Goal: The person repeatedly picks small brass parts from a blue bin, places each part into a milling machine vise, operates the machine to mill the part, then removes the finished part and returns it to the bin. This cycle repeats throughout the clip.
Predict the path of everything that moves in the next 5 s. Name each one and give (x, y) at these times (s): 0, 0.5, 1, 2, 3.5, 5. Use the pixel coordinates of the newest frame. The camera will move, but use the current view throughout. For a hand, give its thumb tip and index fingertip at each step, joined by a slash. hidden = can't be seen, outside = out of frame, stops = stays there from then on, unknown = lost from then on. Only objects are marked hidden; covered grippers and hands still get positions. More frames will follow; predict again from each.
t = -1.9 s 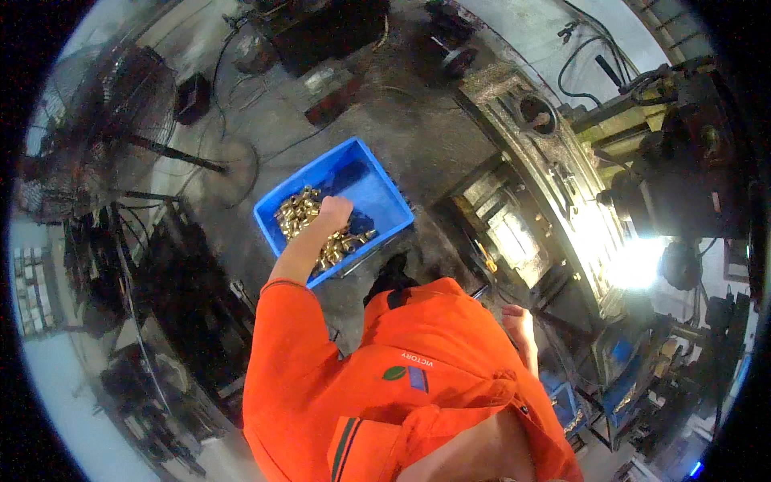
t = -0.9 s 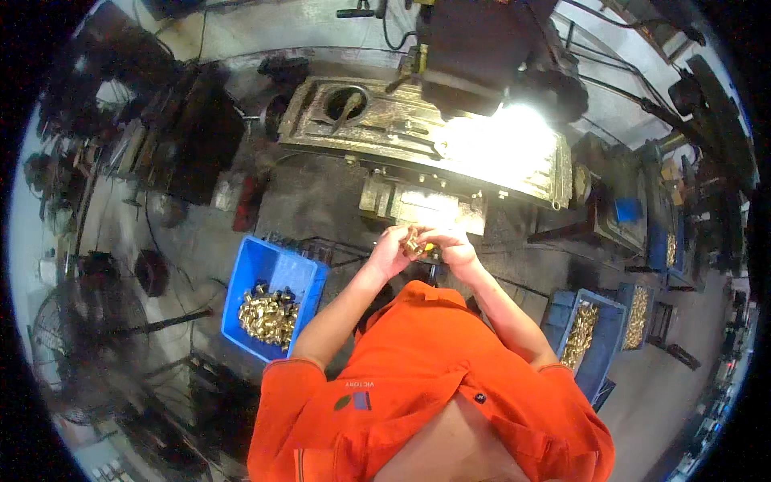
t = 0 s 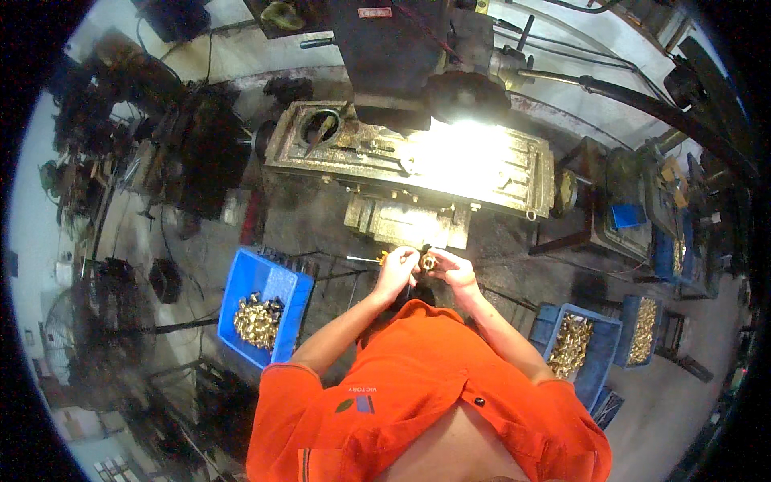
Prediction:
small brass fitting: (428, 261) (429, 239) (409, 160) (411, 162) (398, 161) (402, 160)
long black feed lever: (617, 93) (617, 93) (617, 93) (617, 93) (509, 216) (502, 210)
left hand: (417, 255)/(420, 256) (426, 243)/(426, 232) (417, 165)/(412, 162) (423, 163)/(409, 169) (411, 166)/(395, 176) (414, 160)/(397, 165)
right hand: (443, 277)/(431, 251) (447, 261)/(443, 234) (489, 306)/(489, 289) unknown

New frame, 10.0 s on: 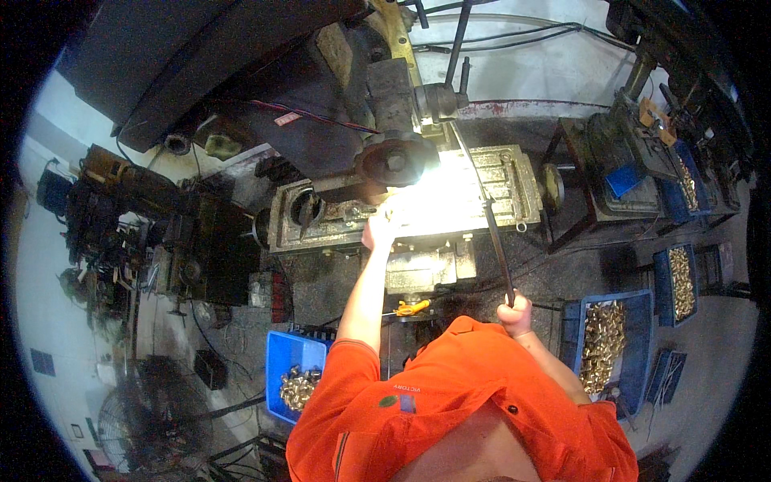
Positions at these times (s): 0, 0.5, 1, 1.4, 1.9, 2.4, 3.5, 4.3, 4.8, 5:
long black feed lever: (490, 219) (492, 219) (491, 220) (491, 219) (491, 220) (490, 220) (490, 219) (493, 217) (502, 233) (514, 199)
right hand: (505, 304)/(508, 305) (505, 304)/(509, 306) (505, 304)/(509, 306) (504, 304)/(509, 306) (504, 303)/(509, 305) (503, 303)/(509, 306) (504, 300)/(508, 303) (502, 289)/(507, 290) (542, 337)/(542, 344) (645, 360)/(622, 356)

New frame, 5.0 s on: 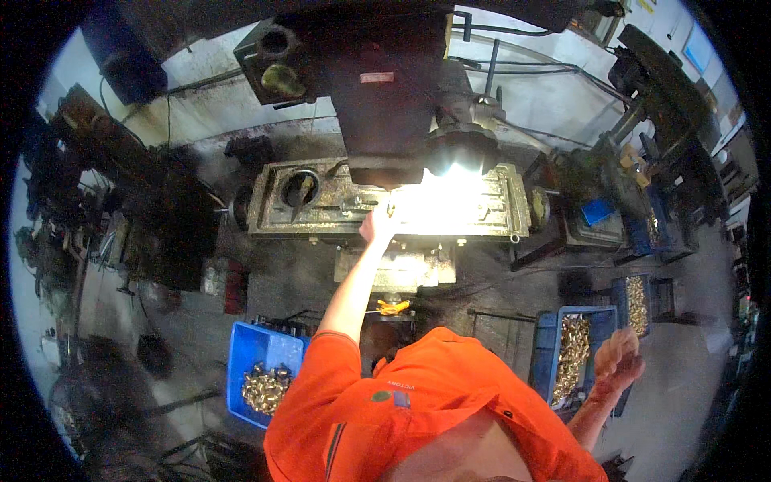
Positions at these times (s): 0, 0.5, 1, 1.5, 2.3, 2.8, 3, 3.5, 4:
small brass fitting: (390, 208) (392, 209) (473, 273) (525, 315) hidden hidden hidden hidden hidden
long black feed lever: (547, 207) (592, 124) stops
yellow air blow gun: (392, 307) (392, 307) hidden hidden (387, 309) (435, 305) (436, 315) (440, 242) (434, 243)
left hand: (401, 210)/(388, 216) (401, 206)/(394, 207) (477, 277)/(469, 272) (484, 300)/(482, 293) (372, 307)/(372, 312) (415, 301)/(412, 301) (419, 306)/(419, 304) (371, 293)/(373, 289) (371, 285)/(375, 278)
right hand: (636, 347)/(617, 346) (552, 348)/(548, 336) (511, 316)/(507, 305) (532, 324)/(529, 311) (555, 397)/(553, 399) (473, 317)/(458, 296) (458, 326)/(448, 317) (448, 259)/(456, 258) (440, 261)/(448, 260)

